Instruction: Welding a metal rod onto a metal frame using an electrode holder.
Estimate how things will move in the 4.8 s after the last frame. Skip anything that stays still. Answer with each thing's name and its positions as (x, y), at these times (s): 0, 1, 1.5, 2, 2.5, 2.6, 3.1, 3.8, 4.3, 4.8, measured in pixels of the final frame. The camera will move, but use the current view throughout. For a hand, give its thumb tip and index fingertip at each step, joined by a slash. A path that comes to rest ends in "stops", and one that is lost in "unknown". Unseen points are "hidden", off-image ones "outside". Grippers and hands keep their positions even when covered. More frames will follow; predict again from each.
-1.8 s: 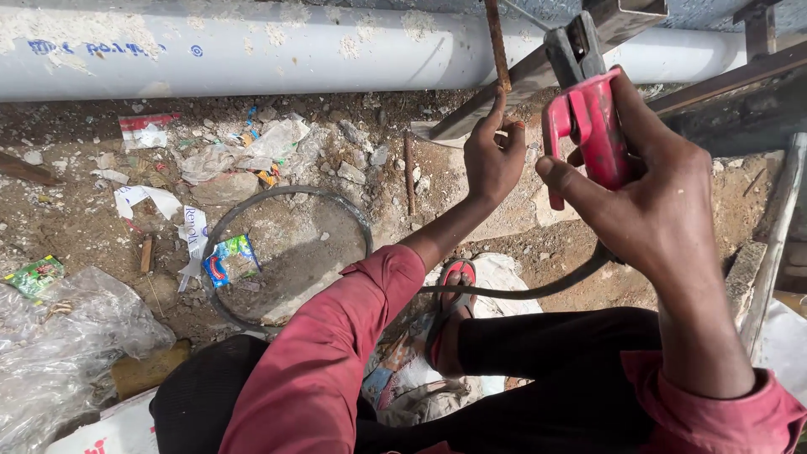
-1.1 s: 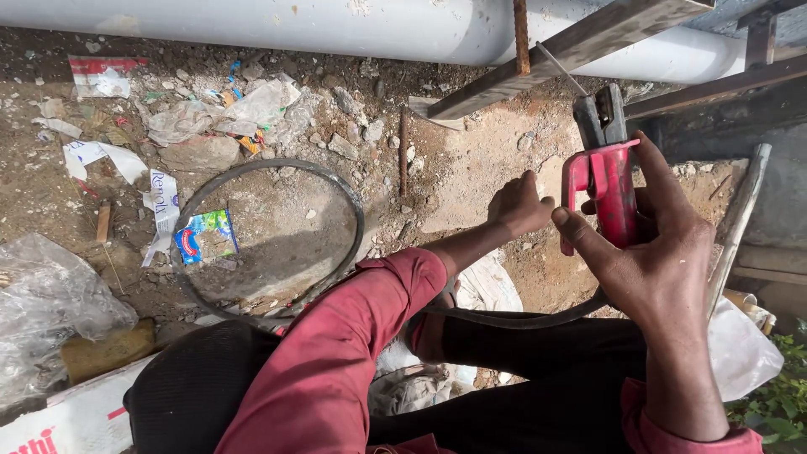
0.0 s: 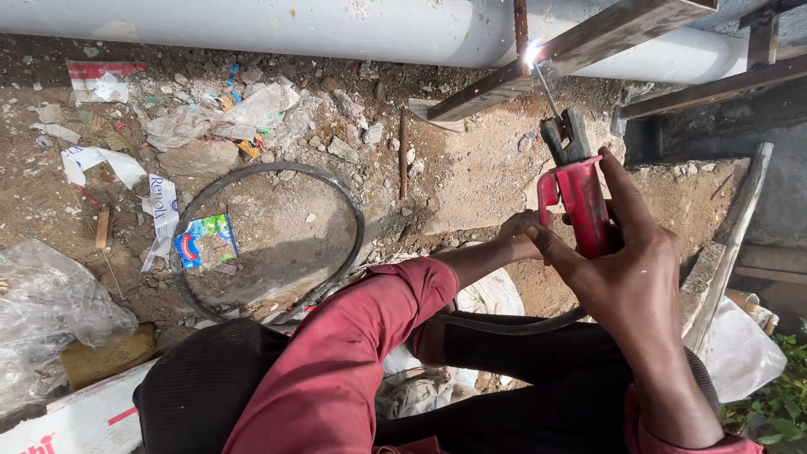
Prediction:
red electrode holder with electrode and cable: (580, 193) (593, 191) (615, 191) (615, 191) (618, 190) (616, 190) (623, 188) (603, 181) (614, 175) (619, 171)
left hand: (564, 254)/(554, 254) (565, 264)/(556, 264) (567, 268)/(563, 268) (562, 267)/(559, 264) (567, 266)/(558, 268) (564, 264)/(560, 268) (567, 269)/(554, 266) (572, 269)/(561, 260) stops
right hand: (540, 237)/(613, 157) (551, 236)/(626, 156) (575, 230)/(641, 156) (574, 229)/(639, 156) (579, 228)/(641, 154) (579, 227)/(639, 154) (584, 224)/(650, 153) (562, 216)/(635, 147) (574, 209)/(639, 142) (581, 203)/(643, 140)

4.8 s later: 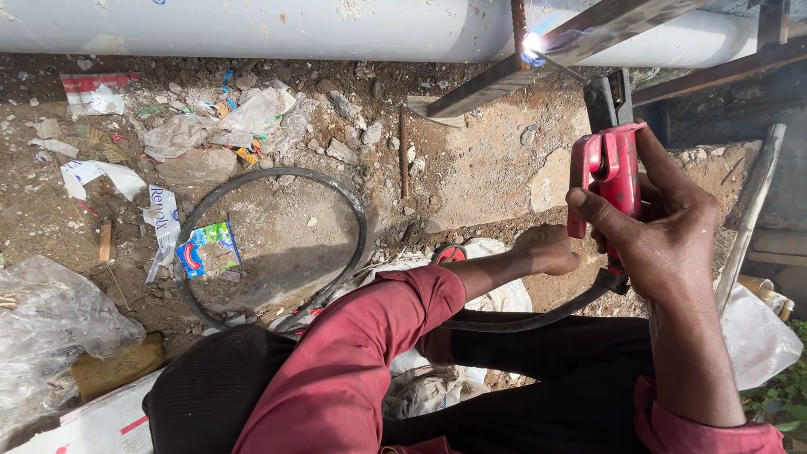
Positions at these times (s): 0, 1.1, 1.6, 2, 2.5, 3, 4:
red electrode holder with electrode and cable: (617, 163) (587, 24) (556, 12) (557, 9) (552, 4) (553, 9) (560, 42)
left hand: (578, 262)/(561, 249) (445, 223)/(431, 228) (448, 219)/(437, 223) (452, 213)/(438, 219) (456, 214)/(439, 221) (458, 216)/(442, 221) (443, 218)/(425, 224)
right hand: (578, 197)/(640, 131) (541, 64)/outside (515, 48)/outside (519, 46)/outside (515, 43)/outside (516, 51)/outside (514, 57)/(561, 26)

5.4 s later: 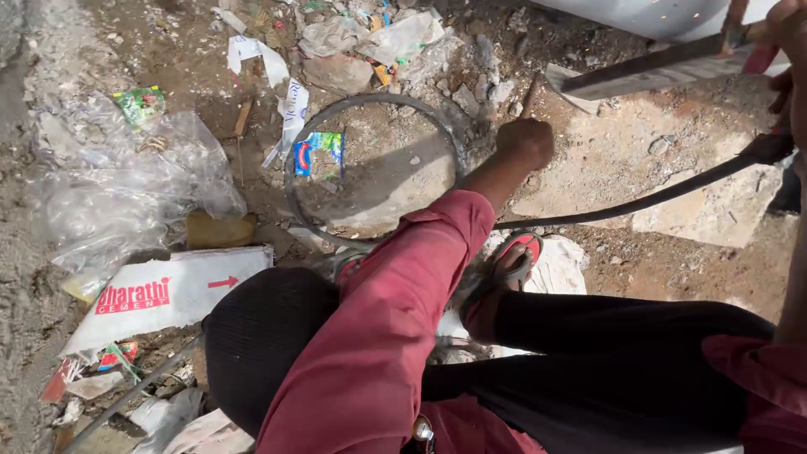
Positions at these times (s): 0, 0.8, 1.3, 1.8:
red electrode holder with electrode and cable: (767, 53) (794, 166) (740, 202) hidden
left hand: (536, 147)/(533, 147) (510, 160)/(512, 158) unknown
right hand: (787, 65)/(773, 94) (752, 191)/(784, 185) (726, 175)/(695, 211) unknown

